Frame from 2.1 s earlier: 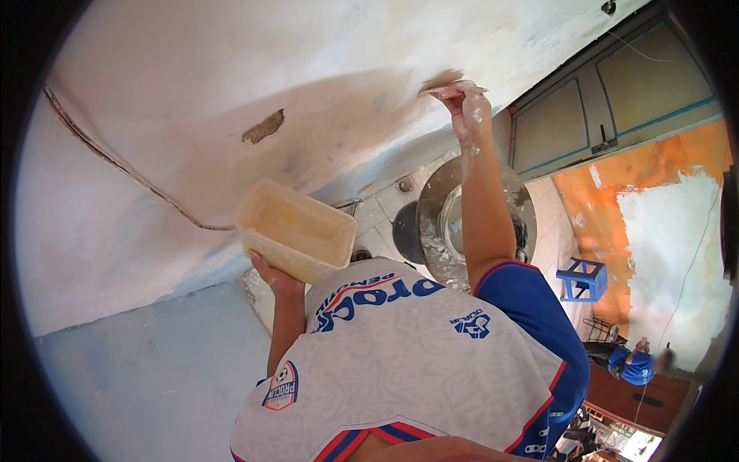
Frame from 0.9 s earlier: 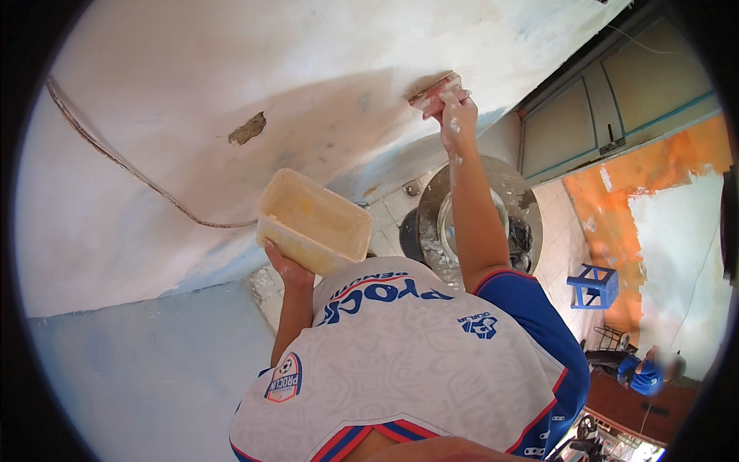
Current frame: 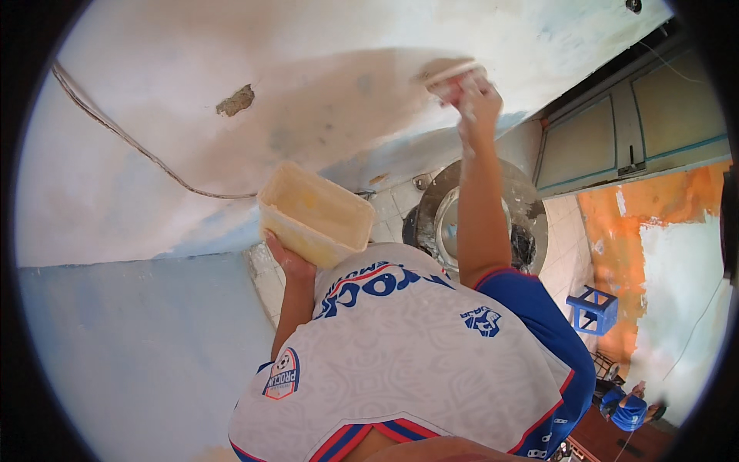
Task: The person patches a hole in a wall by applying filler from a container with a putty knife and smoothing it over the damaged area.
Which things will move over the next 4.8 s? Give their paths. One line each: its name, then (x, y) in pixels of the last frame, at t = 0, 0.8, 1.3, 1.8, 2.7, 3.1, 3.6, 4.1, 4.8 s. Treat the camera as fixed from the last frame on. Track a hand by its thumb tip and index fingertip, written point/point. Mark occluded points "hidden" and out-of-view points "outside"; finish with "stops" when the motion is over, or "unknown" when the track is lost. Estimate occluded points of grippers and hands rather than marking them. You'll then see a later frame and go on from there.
cream plastic filler tub: (315, 214) (295, 221) (283, 225) (270, 229) (274, 223) (276, 224) (263, 227) (265, 226) (272, 224)
red putty knife: (454, 80) (456, 77) (441, 60) (468, 65) (483, 83) (477, 86) (466, 90) (458, 97) (432, 119)
right hand: (459, 74)/(455, 82) (459, 71)/(455, 74) (451, 52)/(448, 54) (481, 64)/(469, 69) (490, 74)/(478, 73) (484, 83)/(474, 85) (475, 88)/(460, 88) (471, 97)/(464, 98) (446, 114)/(440, 114)

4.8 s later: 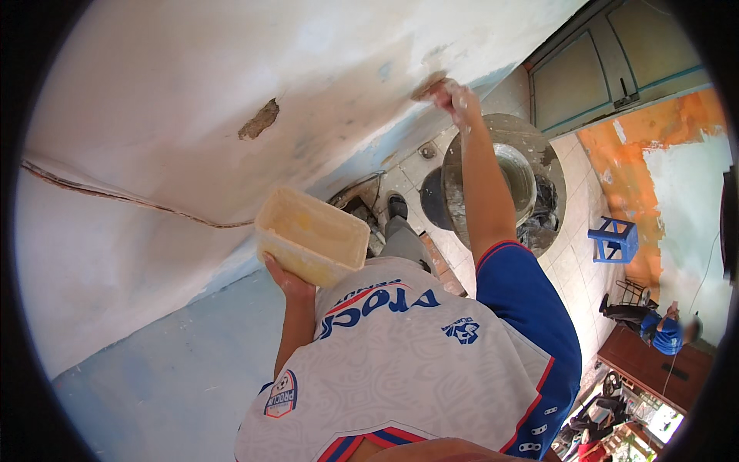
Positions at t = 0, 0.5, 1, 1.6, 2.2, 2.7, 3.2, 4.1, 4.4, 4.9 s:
cream plastic filler tub: (312, 236) (313, 236) (308, 242) (294, 257) (307, 242) (315, 236) (328, 229) (332, 236) (310, 273) (284, 344)
red putty knife: (436, 90) (440, 85) (442, 71) (407, 90) (455, 85) (399, 89) (381, 129) (443, 158) (332, 317) (291, 382)
left hand: (263, 256)/(275, 231) (265, 258)/(277, 233) (261, 264)/(273, 238) (251, 281)/(261, 253) (258, 268)/(271, 241) (269, 267)/(276, 236) (285, 262)/(288, 231) (286, 288)/(276, 244) (259, 320)/(254, 283) (256, 383)/(240, 348)
right hand: (449, 83)/(443, 84) (447, 77)/(446, 82) (434, 83)/(437, 81) (408, 107)/(412, 99) (436, 105)/(441, 94) (396, 110)/(400, 96) (387, 145)/(387, 126) (479, 183)/(485, 159) (373, 319)/(372, 313) (316, 384)/(322, 383)

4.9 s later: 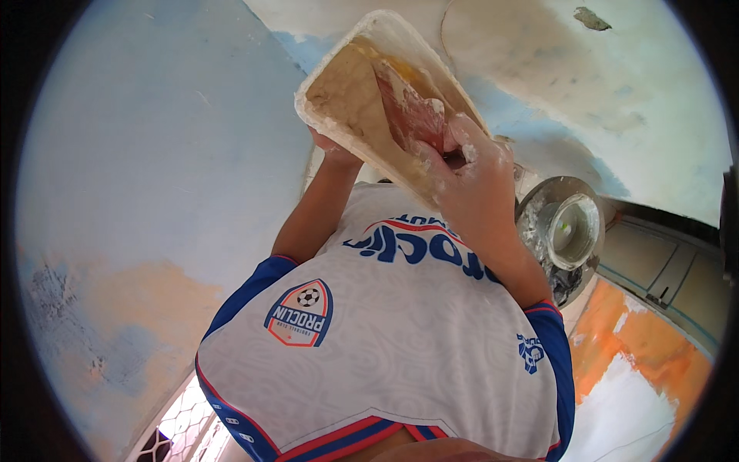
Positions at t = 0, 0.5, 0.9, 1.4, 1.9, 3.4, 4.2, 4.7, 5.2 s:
cream plastic filler tub: (390, 106) (381, 113) (395, 107) (456, 111) (443, 90) hidden hidden hidden (451, 84)
red putty knife: (412, 113) (380, 117) (481, 112) (591, 158) (603, 147) (620, 133) (621, 137) (636, 139) (622, 147)
left hand: (303, 104)/(344, 62) (308, 104)/(349, 68) (319, 96)/(357, 66) (396, 84)/(421, 72) (395, 67)/(411, 56) unknown
right hand: (429, 146)/(450, 149) (392, 152)/(411, 155) (479, 161)/(489, 150) (587, 180)/(593, 175) (606, 152)/(606, 154) (623, 136)/(623, 138) (621, 139)/(623, 144) (637, 142)/(638, 143) (624, 148)/(626, 148)

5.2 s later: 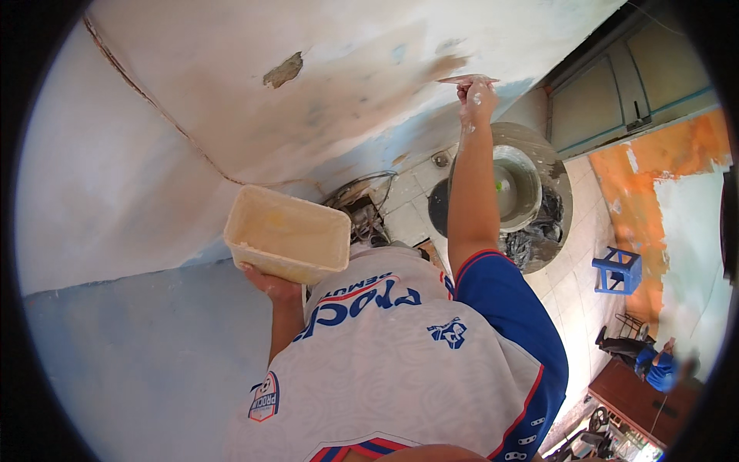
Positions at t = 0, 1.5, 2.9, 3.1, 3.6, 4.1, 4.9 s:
red putty knife: (468, 80) (461, 93) (457, 93) (452, 87) (458, 70) (461, 58) (445, 94)
right hand: (470, 77)/(471, 77) (462, 93)/(466, 92) (458, 93)/(461, 92) (458, 90)/(461, 89) (463, 75)/(466, 75) (473, 72)/(472, 74) (461, 87)/(460, 91)

